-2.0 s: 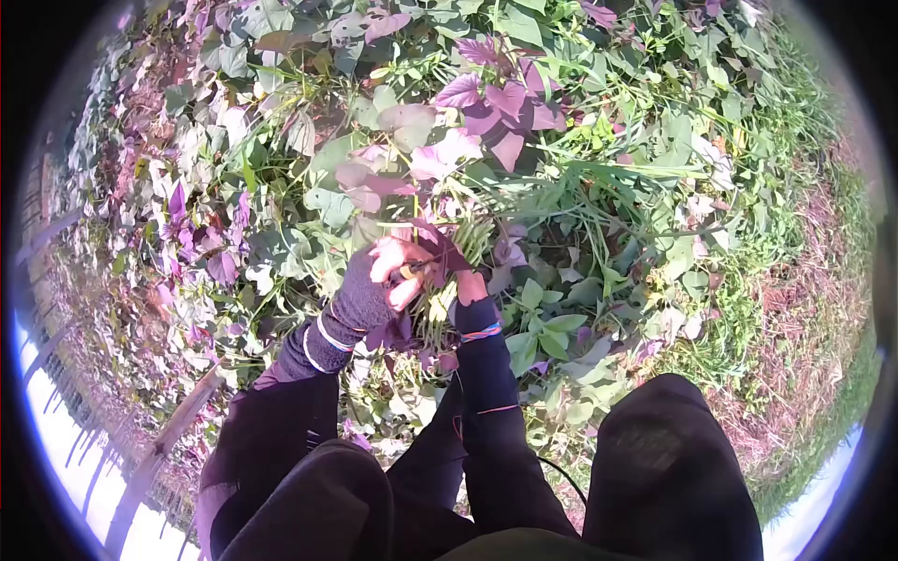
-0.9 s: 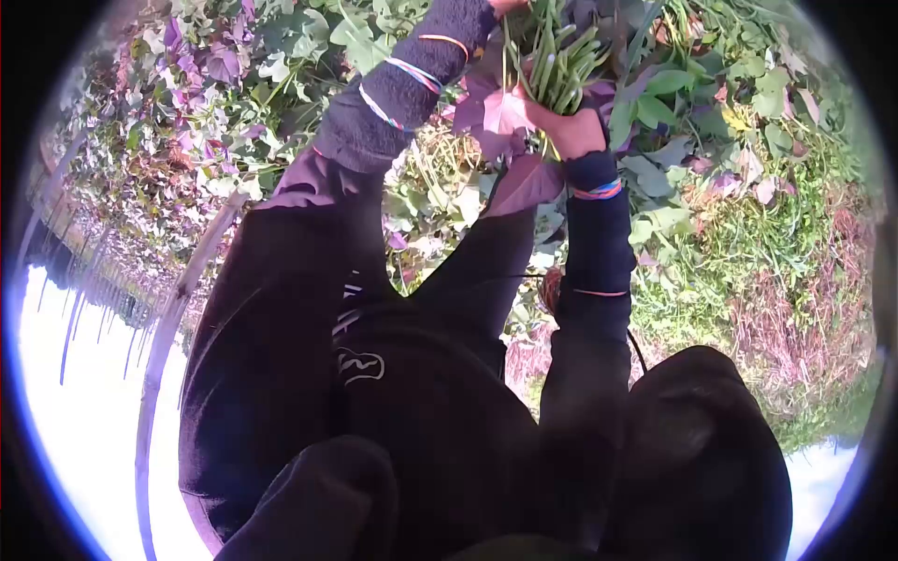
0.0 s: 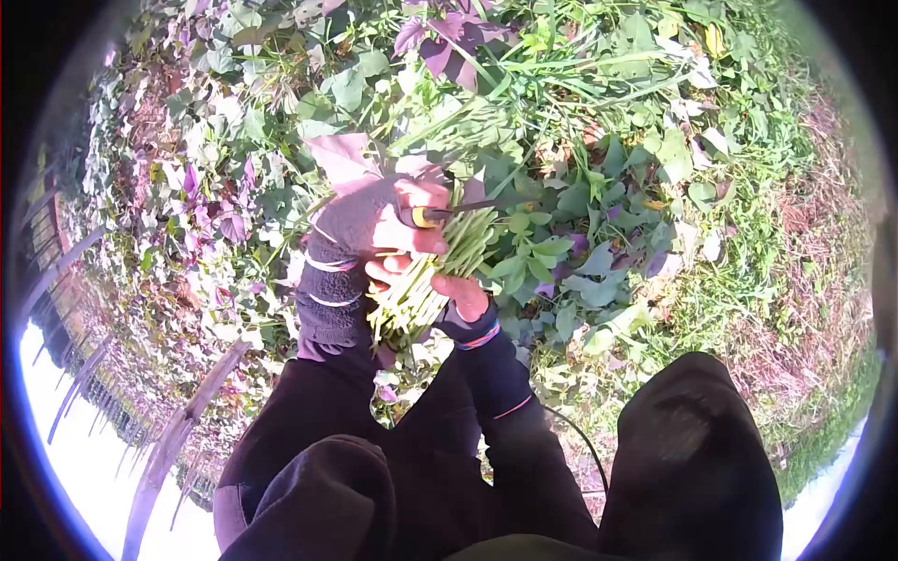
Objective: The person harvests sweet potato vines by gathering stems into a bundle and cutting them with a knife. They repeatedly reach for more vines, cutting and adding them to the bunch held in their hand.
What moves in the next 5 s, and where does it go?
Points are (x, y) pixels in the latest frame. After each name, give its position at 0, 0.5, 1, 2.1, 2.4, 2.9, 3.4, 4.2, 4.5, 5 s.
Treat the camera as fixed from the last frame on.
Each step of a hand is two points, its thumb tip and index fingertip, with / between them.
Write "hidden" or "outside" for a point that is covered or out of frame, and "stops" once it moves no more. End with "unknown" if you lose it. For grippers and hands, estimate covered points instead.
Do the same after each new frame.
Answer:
bundle of sweet potato vines: (428, 259) (522, 221) (504, 242) (500, 291) (623, 344) hidden hidden outside (677, 508) (675, 454)
knife with yellow-banded handle: (442, 213) outside (480, 306) (425, 158) hidden hidden hidden hidden (361, 547) (481, 555)
left hand: (440, 238)/(437, 224) (447, 13)/outside (466, 308)/(479, 286) (448, 208)/(437, 183) unknown
right hand: (439, 280)/(411, 235) (522, 217)/(522, 205) (479, 274)/(476, 269) (469, 333)/(470, 315) (618, 363)/(641, 322) unknown

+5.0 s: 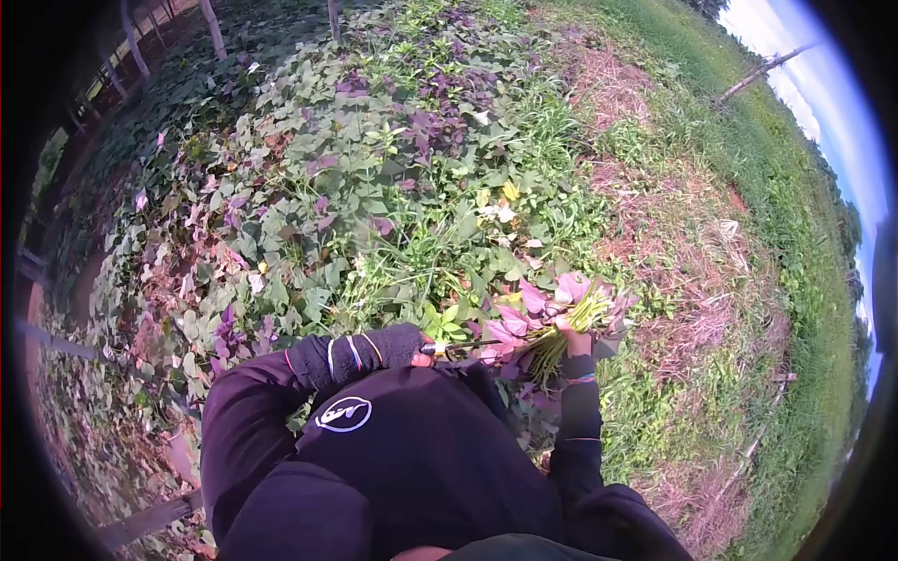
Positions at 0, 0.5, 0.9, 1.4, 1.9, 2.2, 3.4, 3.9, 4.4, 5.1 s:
bundle of sweet potato vines: (554, 330) (568, 388) (572, 400) (603, 344) (481, 178) (417, 162) (383, 256) (373, 239) (400, 264) (410, 265)
knife with yellow-banded handle: (452, 346) (491, 400) (429, 309) (366, 258) (325, 224) (309, 210) hidden hidden (367, 253) (313, 240)
left hand: (427, 363)/(425, 360) (464, 394)/(468, 387) (423, 330)/(416, 322) (337, 391)/(331, 385) (293, 269)/(294, 267) (311, 224)/(306, 225) (365, 238)/(367, 231) (330, 235)/(327, 232) (364, 263)/(364, 265) (360, 265)/(358, 261)
right hand: (553, 327)/(559, 321) (582, 372)/(580, 372) (576, 391)/(574, 395) (595, 334)/(600, 343) (495, 157)/(501, 156) (428, 143)/(434, 145) (362, 239)/(355, 249) (377, 248)/(376, 247) (418, 266)/(404, 266) (429, 273)/(413, 268)

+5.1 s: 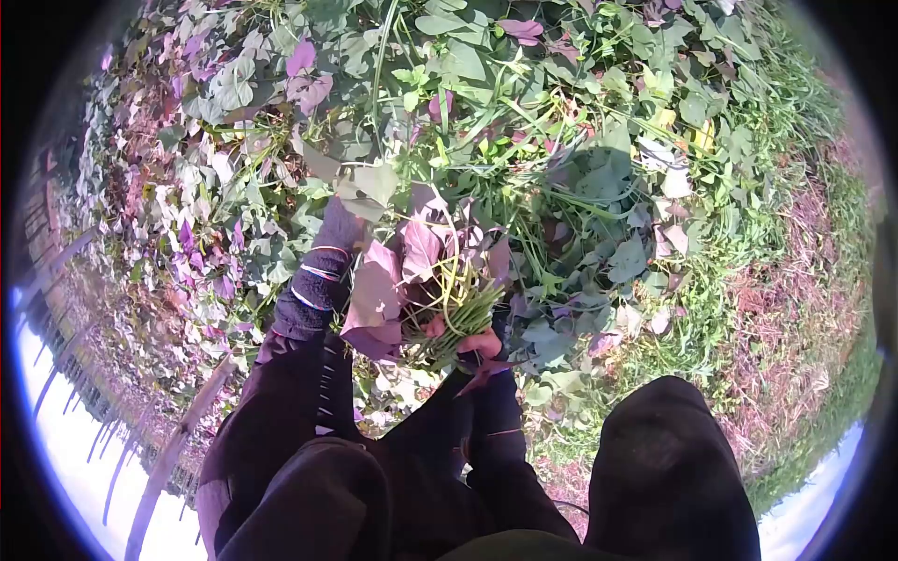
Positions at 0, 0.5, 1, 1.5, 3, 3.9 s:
bundle of sweet potato vines: (442, 302) (474, 292) (471, 290) (495, 257) (513, 291) (486, 301)
knife with yellow-banded handle: (265, 172) (182, 176) (447, 197) (432, 145) (498, 206) (463, 177)
left hand: (367, 200)/(366, 186) (219, 165)/(218, 170) (444, 212)/(437, 206) (411, 176)/(417, 145) (485, 234)/(491, 218) (475, 222)/(479, 213)
right hand: (466, 350)/(443, 318) (484, 346)/(473, 311) (470, 345)/(462, 314) (482, 269)/(487, 246) (512, 307)/(508, 298) (485, 335)/(475, 300)

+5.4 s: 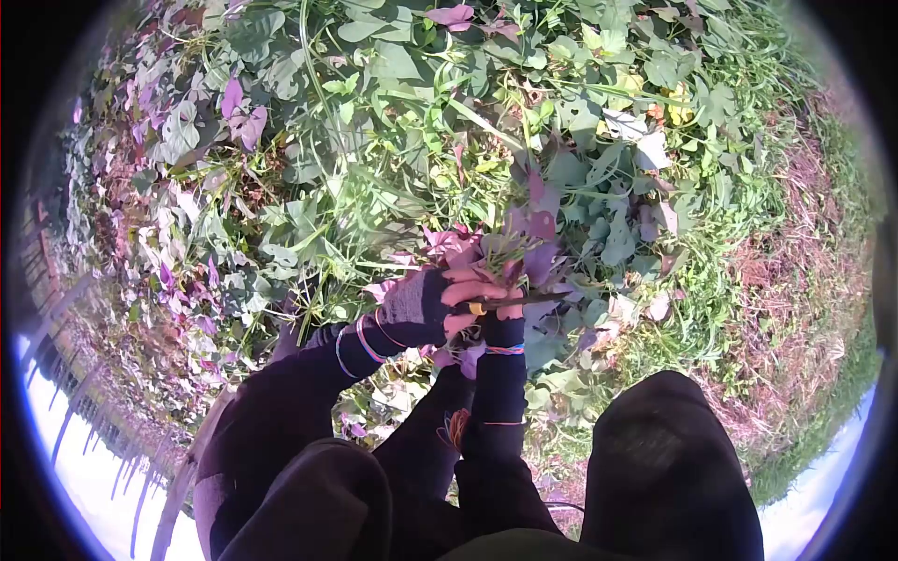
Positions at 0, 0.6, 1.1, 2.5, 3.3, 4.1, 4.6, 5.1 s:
bundle of sweet potato vines: (484, 266) (488, 342) (437, 322) (528, 168) (429, 125) (490, 166) (459, 125) (214, 8)
knife with yellow-banded handle: (505, 302) (460, 240) (421, 188) hidden (433, 103) (365, 62) (312, 36) (174, 4)
left hand: (473, 312)/(500, 291) (461, 219)/(462, 210) (423, 245)/(421, 221) (464, 57)/(462, 46) (391, 114)/(405, 98) (309, 98)/(305, 97) (301, 66)/(309, 84) (146, 59)/(150, 20)
right hand: (495, 285)/(488, 278) (494, 358)/(500, 335) (422, 353)/(419, 310) (528, 175)/(526, 152) (435, 87)/(424, 83) (474, 218)/(470, 218) (406, 252)/(400, 208) (188, 40)/(218, 19)

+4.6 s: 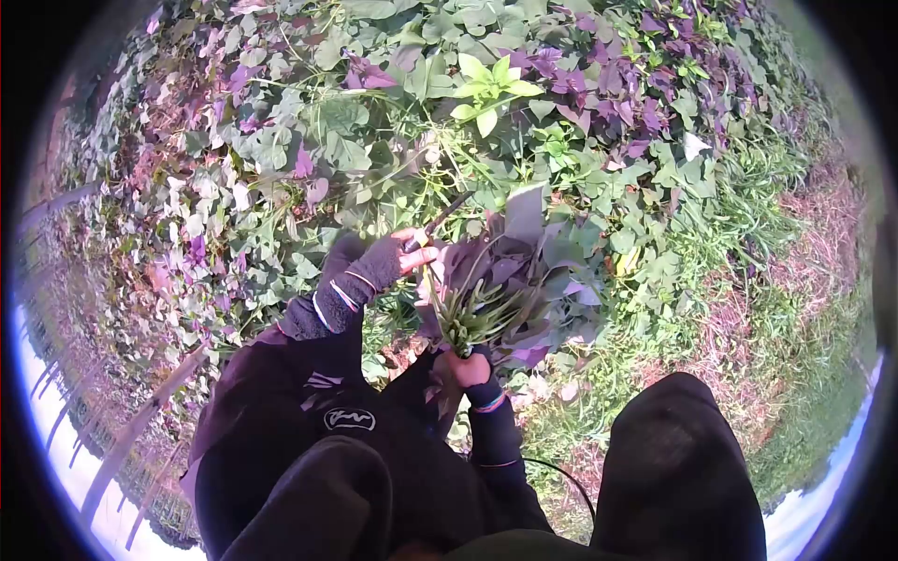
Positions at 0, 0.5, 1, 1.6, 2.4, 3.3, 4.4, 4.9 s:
bundle of sweet potato vines: (484, 302) (418, 224) (373, 176) (387, 127) (413, 142) (364, 146) (358, 170) (339, 166)
knife with yellow-banded handle: (436, 222) (397, 201) (348, 54) (378, 90) hidden (300, 80) (309, 47) (295, 159)
left hand: (432, 251)/(423, 244) (363, 212)/(370, 182) (363, 92)/(357, 83) (363, 102)/(363, 90) (370, 69)/(368, 71) (289, 105)/(289, 83) (311, 67)/(308, 56) (280, 170)/(286, 146)
right hand: (446, 348)/(448, 328) (410, 252)/(413, 223) (383, 191)/(382, 173) (401, 98)/(393, 101) (433, 156)/(423, 138) (372, 155)/(378, 141) (361, 164)/(363, 161) (331, 177)/(332, 176)

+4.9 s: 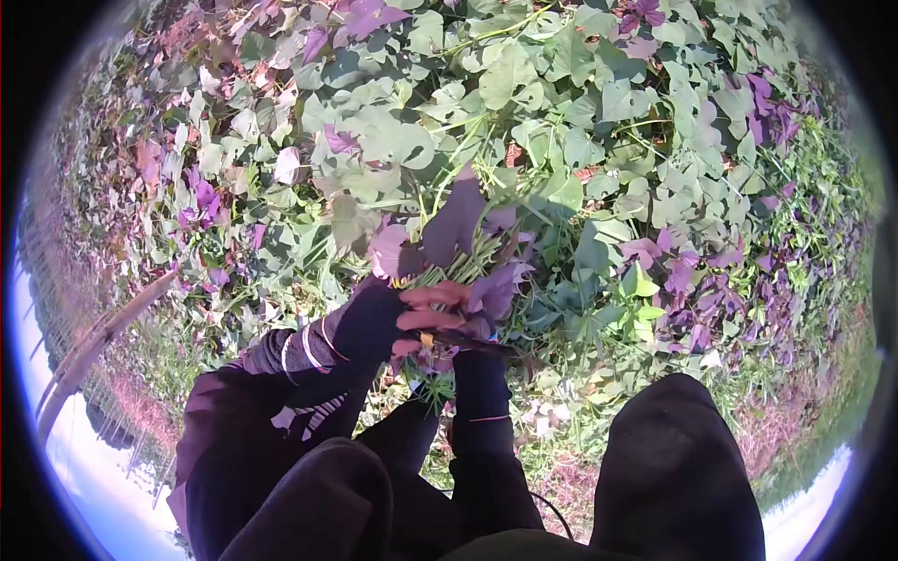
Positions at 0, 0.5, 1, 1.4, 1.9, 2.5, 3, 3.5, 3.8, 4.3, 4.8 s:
bundle of sweet potato vines: (456, 273) (462, 315) (541, 457) outside hidden outside (517, 489) (533, 489) (570, 513) (690, 331) (634, 239)
knife with yellow-banded handle: (456, 341) (469, 362) (485, 389) hidden hidden (282, 251) (405, 453) (417, 320) (430, 213) (653, 16) (651, 44)
left hand: (420, 325)/(446, 302) (305, 212)/(300, 203) (476, 435)/(468, 415) unknown
right hand: (444, 287)/(440, 275) (439, 345)/(440, 343) (459, 472)/(479, 466) outside unknown

